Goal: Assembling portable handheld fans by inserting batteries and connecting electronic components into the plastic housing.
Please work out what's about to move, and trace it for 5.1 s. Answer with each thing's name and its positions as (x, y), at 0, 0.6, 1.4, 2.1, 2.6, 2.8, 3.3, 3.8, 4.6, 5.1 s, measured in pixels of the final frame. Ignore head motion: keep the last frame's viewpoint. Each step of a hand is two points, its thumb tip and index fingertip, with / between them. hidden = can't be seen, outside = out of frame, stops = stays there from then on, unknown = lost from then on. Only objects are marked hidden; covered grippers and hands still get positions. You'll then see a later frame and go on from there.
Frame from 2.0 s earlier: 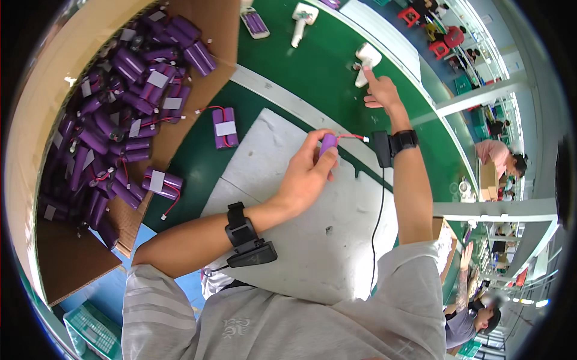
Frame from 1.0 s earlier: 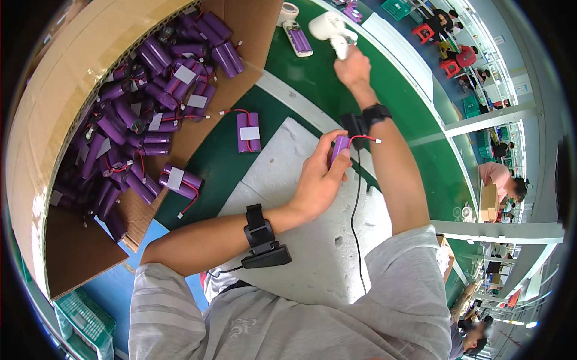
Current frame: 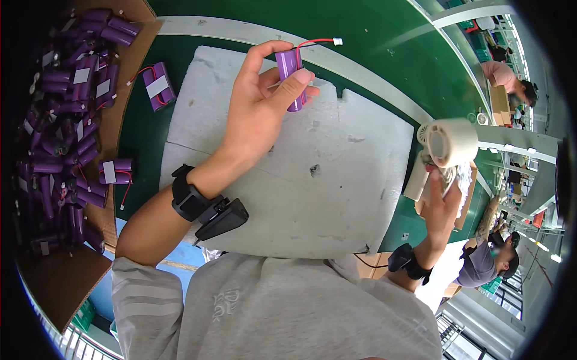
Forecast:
purple battery pack with red lead: (290, 77) (297, 82) (373, 165) (356, 170) (349, 174) (345, 176) (346, 176) (375, 167) (368, 181) (369, 177)
cream handheld fan housing: (450, 157) (344, 132) (345, 131) (341, 131) (342, 130) (343, 133) stops
left hand: (307, 71)/(292, 50) (316, 81)/(296, 47) (342, 170)/(345, 123) (321, 152)/(332, 143) (321, 155)/(335, 138) (313, 156)/(333, 144) (317, 156)/(336, 151) (317, 153)/(332, 147) (331, 167)/(333, 152) (330, 162)/(329, 156)
right hand: (431, 170)/(433, 164) (343, 151)/(357, 124) (355, 164)/(373, 140) (335, 155)/(341, 140) (331, 163)/(336, 150) (335, 168)/(338, 155) (336, 165)/(340, 154) (340, 164)/(354, 154) (348, 175)/(351, 176) (343, 158)/(345, 145)

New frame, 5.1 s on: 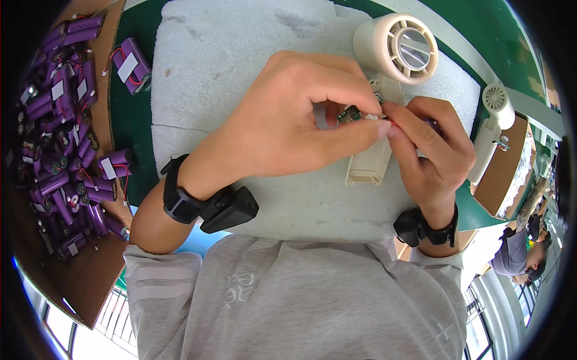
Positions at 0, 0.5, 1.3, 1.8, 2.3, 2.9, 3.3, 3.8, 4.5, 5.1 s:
purple battery pack with red lead: (420, 155) (422, 149) (405, 148) (397, 154) (421, 151) (420, 155) (419, 154) (417, 154) (413, 160) (416, 143)
left hand: (366, 130)/(365, 122) (363, 121)/(361, 114) (354, 129)/(373, 104) (347, 133)/(365, 116) (350, 133)/(365, 118) (359, 126)/(370, 115) (349, 129)/(376, 106) (350, 127)/(378, 89) (349, 130)/(381, 102) (351, 117)/(394, 90)
right hand: (386, 123)/(389, 106) (388, 121)/(390, 105) (374, 131)/(376, 117) (371, 135)/(374, 125) (382, 126)/(388, 122) (386, 127)/(390, 119) (380, 129)/(384, 118) (379, 133)/(381, 123) (382, 136)/(383, 126) (378, 125)/(397, 100)

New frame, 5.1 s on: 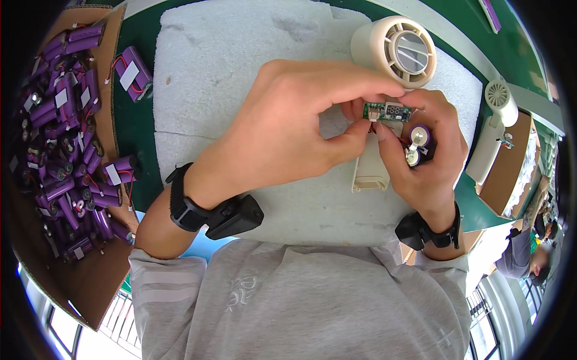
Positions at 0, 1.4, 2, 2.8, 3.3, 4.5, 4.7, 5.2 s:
purple battery pack with red lead: (418, 145) (433, 137) (429, 145) (427, 147) (429, 146) (440, 165) (415, 194) (372, 170)
cream handheld fan housing: (388, 97) (388, 97) (387, 100) (388, 98) (388, 97) (374, 83) stops
left hand: (351, 120)/(394, 91) (365, 130)/(384, 94) (364, 133)/(382, 101) (363, 124)/(373, 101) (352, 124)/(389, 114) (351, 118)/(379, 87) (351, 115)/(377, 88) (349, 108)/(379, 89)
right hand: (380, 127)/(397, 101) (390, 118)/(407, 99) (391, 128)/(401, 111) (392, 123)/(401, 106) (394, 120)/(404, 105) (445, 238)/(405, 114) (402, 249)/(402, 134) (374, 194)/(372, 145)

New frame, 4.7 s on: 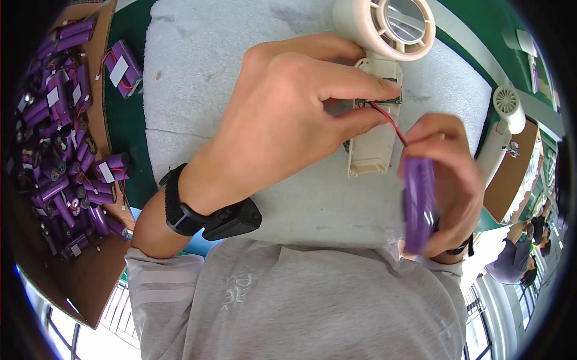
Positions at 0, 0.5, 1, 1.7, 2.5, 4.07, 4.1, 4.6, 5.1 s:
purple battery pack with red lead: (418, 203) (372, 173) (372, 153) (363, 143) (360, 131) hidden hidden hidden hidden
cream handheld fan housing: (379, 81) (372, 80) (357, 81) (355, 74) (350, 64) hidden hidden hidden hidden
left hand: (355, 112)/(384, 85) (353, 105)/(386, 87) (353, 105)/(382, 85) (360, 104)/(385, 87) (356, 122)/(383, 88) (363, 83)/(380, 61) (364, 82)/(380, 61) (383, 53)/(367, 5) (368, 75)/(375, 60)
right hand: (400, 256)/(409, 137) (375, 196)/(376, 148) (378, 179)/(379, 137) (375, 176)/(379, 138) (367, 165)/(391, 107) unknown

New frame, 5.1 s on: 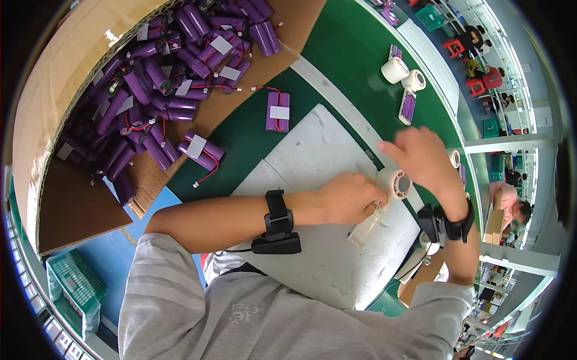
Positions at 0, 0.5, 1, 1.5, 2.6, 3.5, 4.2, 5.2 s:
purple battery pack with red lead: (278, 112) (278, 118) (444, 188) (384, 244) (374, 245) (378, 243) hidden (378, 247)
cream handheld fan housing: (383, 202) (372, 215) (384, 204) (381, 213) (381, 208) (383, 209) stops
left hand: (368, 209)/(373, 204) (366, 208)/(369, 204) (362, 214)/(364, 207) (357, 231)/(364, 217) (347, 212)/(366, 215) (351, 224)/(364, 224) (366, 233)/(369, 225) (356, 224)/(378, 217)
right hand: (379, 146)/(400, 151) (263, 102)/(272, 95) (466, 142)/(448, 136) (362, 234)/(370, 223) (357, 232)/(364, 229) (362, 236)/(368, 231) stops

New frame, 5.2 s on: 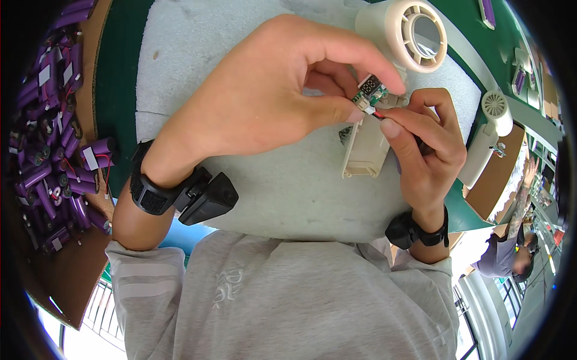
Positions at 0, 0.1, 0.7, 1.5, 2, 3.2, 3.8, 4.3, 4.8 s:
purple battery pack with red lead: (410, 153) (411, 153) (403, 156) (421, 143) (420, 145) (412, 132) (415, 132) (404, 138) (404, 145)
left hand: (348, 114)/(392, 88) (348, 113)/(389, 85) (346, 111)/(375, 80) (348, 109)/(380, 82) (350, 108)/(392, 86) (354, 98)/(387, 85) (355, 99)/(388, 90) (366, 109)/(392, 84) (356, 112)/(388, 84)
right hand: (376, 126)/(382, 109) (378, 125)/(383, 109) (382, 117)/(387, 105) (379, 119)/(385, 111) (378, 123)/(387, 116) (378, 111)/(411, 82) (378, 111)/(399, 78) (378, 107)/(400, 80) (392, 108)/(404, 89)

